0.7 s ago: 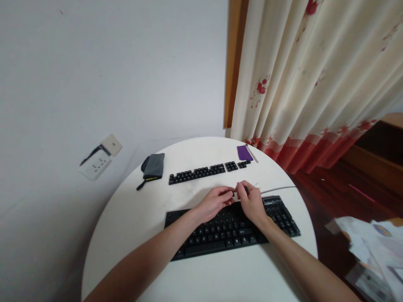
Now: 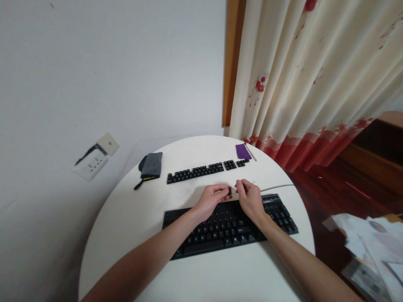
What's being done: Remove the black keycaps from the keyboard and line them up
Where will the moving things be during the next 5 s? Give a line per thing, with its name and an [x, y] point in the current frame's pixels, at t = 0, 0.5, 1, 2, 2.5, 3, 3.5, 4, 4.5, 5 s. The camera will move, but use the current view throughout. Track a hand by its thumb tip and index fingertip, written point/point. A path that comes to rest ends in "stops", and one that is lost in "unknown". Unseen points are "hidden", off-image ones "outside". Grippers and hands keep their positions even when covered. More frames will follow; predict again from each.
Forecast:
wire keycap puller: [244, 187] [239, 188] [239, 192] [255, 166] [253, 163] [252, 163] [262, 158] [292, 196] [287, 208] [287, 209]
small black keycap: [230, 191] [229, 188] [229, 190] [250, 168] [247, 164] stops
left hand: [231, 191]/[232, 190] [229, 188]/[229, 187] [229, 188]/[228, 189] [220, 181]/[223, 186] stops
right hand: [238, 182]/[237, 191] [234, 187]/[229, 186] [228, 193]/[228, 192] [252, 170]/[253, 170] [250, 166]/[250, 166] [249, 166]/[249, 165] [256, 158]/[257, 162] [281, 192]/[284, 201] [279, 206]/[287, 216] [281, 208]/[287, 215]

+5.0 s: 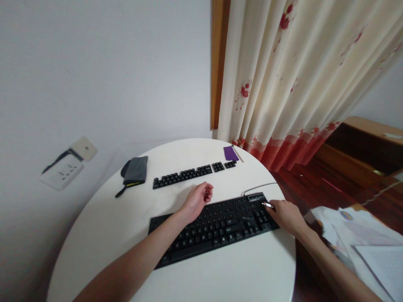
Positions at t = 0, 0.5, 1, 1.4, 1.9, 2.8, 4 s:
wire keycap puller: [271, 206] [272, 184] [244, 167] [242, 165] [241, 165] [241, 165] [218, 189]
long black keycap: [264, 204] [265, 183] [240, 166] [238, 164] [238, 166] stops
left hand: [209, 183]/[211, 189] [209, 183]/[211, 189] [209, 183]/[212, 189] [209, 184]/[212, 189] [209, 183]/[212, 190] [209, 184]/[212, 190] [174, 192]/[177, 194]
right hand: [266, 205]/[271, 212] [265, 183]/[268, 192] [241, 168]/[244, 169] [239, 166]/[242, 168] [240, 169]/[242, 169] [239, 169]/[241, 169] [216, 179]/[210, 189]

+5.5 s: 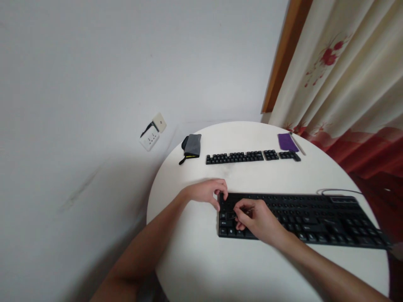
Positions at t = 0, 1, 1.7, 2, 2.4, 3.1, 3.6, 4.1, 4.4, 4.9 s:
wire keycap puller: [243, 212] [233, 210] [250, 196] [253, 191] [251, 191] [253, 189] [251, 189] [252, 187] [258, 183] [261, 183]
wide black keycap: hidden [223, 216] [233, 197] [235, 188] [234, 188] [234, 184] [235, 186] [237, 190] [225, 175] [208, 171]
left hand: [220, 215]/[226, 202] [219, 208]/[224, 202] [232, 209]/[240, 192] [239, 197]/[241, 183] [236, 194]/[243, 179] [238, 190]/[240, 174] [240, 192]/[242, 184] [240, 195]/[242, 173] [229, 178]/[228, 173] [208, 172]/[207, 169]
right hand: [234, 211]/[234, 216] [228, 212]/[225, 219] [247, 190]/[245, 197] [252, 185]/[249, 190] [251, 186]/[247, 190] [255, 184]/[251, 187] [254, 186]/[249, 187] [256, 185]/[250, 184] [262, 180]/[257, 180] [264, 180]/[261, 179]

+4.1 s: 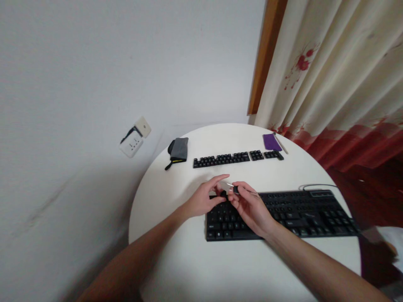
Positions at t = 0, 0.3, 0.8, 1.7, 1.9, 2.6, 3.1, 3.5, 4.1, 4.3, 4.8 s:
wire keycap puller: [237, 190] [242, 186] [245, 185] [242, 189] [242, 189] [241, 190] [241, 190] [241, 191] [240, 191] [241, 191] [234, 211]
wide black keycap: [224, 194] [211, 179] [196, 175] [195, 172] stops
left hand: [226, 198]/[228, 176] [215, 182]/[215, 177] [196, 177]/[195, 173] [196, 175]/[192, 173] [196, 174]/[192, 172] [197, 174]/[192, 172] [197, 173]/[192, 171] [197, 173]/[192, 172] [197, 173]/[192, 172] [197, 173]/[192, 172] [194, 167]/[194, 171]
right hand: [240, 188]/[235, 186] [246, 183]/[241, 182] [248, 182]/[245, 181] [245, 184]/[242, 184] [245, 184]/[242, 185] [244, 186]/[241, 187] [244, 186]/[240, 187] [243, 186]/[240, 186] [242, 187]/[240, 188] [242, 186]/[239, 189] [228, 209]/[230, 220]

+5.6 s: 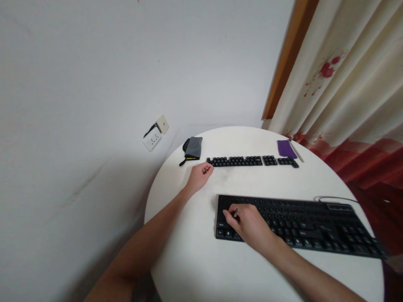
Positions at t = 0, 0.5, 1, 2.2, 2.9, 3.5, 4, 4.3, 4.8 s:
wire keycap puller: [235, 215] [243, 209] [254, 201] stops
small black keycap: hidden [233, 218] [235, 198] [231, 182] [215, 173] [213, 169] stops
left hand: [213, 168]/[213, 171] [216, 171]/[216, 173] [235, 196]/[240, 194] [233, 185]/[235, 182] [218, 175]/[217, 173] [215, 172]/[212, 160] [214, 170]/[210, 159] stops
right hand: [225, 212]/[231, 224] [235, 208]/[239, 217] [246, 196]/[244, 204] [249, 191]/[247, 200] [248, 193]/[247, 201] [247, 195]/[246, 202] stops

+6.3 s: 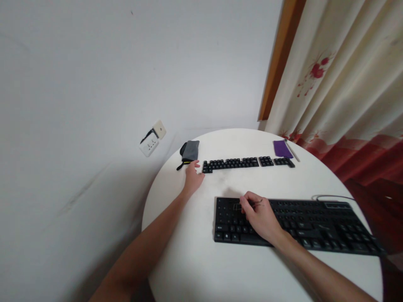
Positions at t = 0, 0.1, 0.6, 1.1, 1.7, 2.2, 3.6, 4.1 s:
wire keycap puller: [250, 204] [250, 204] [250, 204] [247, 207] [241, 215] [245, 211] [246, 209] [251, 201]
small black keycap: hidden hidden hidden hidden hidden [237, 220] [238, 219] [233, 202]
left hand: [200, 174]/[199, 162] [201, 174]/[199, 162] [202, 175]/[200, 162] [205, 171]/[206, 162] [207, 170]/[210, 166] [216, 177]/[220, 176] [218, 179]/[222, 179] [226, 186]/[230, 186]
right hand: [241, 198]/[244, 210] [241, 198]/[244, 210] [241, 198]/[244, 210] [240, 202]/[243, 214] [230, 213]/[238, 225] [236, 210]/[243, 221] [235, 205]/[241, 215] [240, 193]/[243, 205]

